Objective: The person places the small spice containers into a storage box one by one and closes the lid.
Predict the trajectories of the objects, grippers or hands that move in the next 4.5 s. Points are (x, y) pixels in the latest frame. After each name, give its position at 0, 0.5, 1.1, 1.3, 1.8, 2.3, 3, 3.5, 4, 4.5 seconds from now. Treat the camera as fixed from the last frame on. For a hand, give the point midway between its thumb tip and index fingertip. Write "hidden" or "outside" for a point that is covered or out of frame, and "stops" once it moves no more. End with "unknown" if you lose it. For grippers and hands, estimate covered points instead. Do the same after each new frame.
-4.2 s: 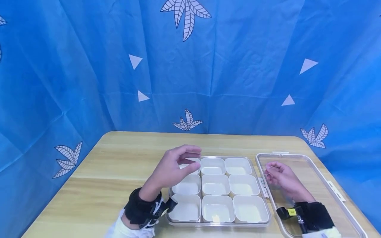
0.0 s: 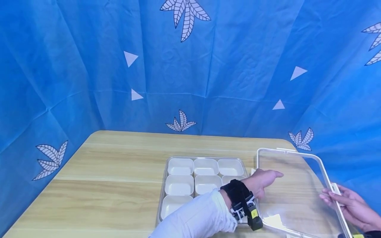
clear storage box lid with white rim: (298, 192) (304, 184) (304, 180) (297, 178) (278, 178) (260, 169) (220, 145) (220, 160) (219, 171) (217, 177)
left hand: (271, 175) (266, 163) (251, 149) (245, 146) (230, 140) (213, 136) (180, 139) (167, 145) (169, 166) (166, 174)
right hand: (326, 189) (336, 181) (333, 174) (321, 170) (295, 161) (293, 145) (269, 144) (258, 153) (255, 159) (253, 165)

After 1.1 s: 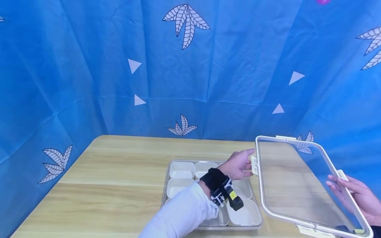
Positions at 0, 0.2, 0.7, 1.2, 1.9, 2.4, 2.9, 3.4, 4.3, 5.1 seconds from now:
clear storage box lid with white rim: (305, 182) (297, 181) (278, 181) (260, 171) (220, 147) (221, 162) (220, 174) (218, 180) (214, 186) (214, 188)
left hand: (251, 152) (245, 149) (231, 143) (214, 139) (182, 142) (169, 148) (171, 168) (167, 177) (163, 184) (160, 188)
right hand: (333, 176) (321, 173) (295, 163) (293, 148) (269, 147) (258, 156) (255, 162) (253, 168) (249, 171) (250, 175)

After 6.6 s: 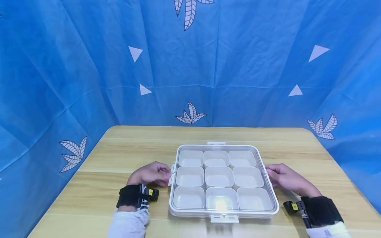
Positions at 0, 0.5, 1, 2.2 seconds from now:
left hand: (167, 177) (176, 149) (216, 148) (215, 154)
right hand: (259, 169) (251, 158) (215, 197) (208, 209)

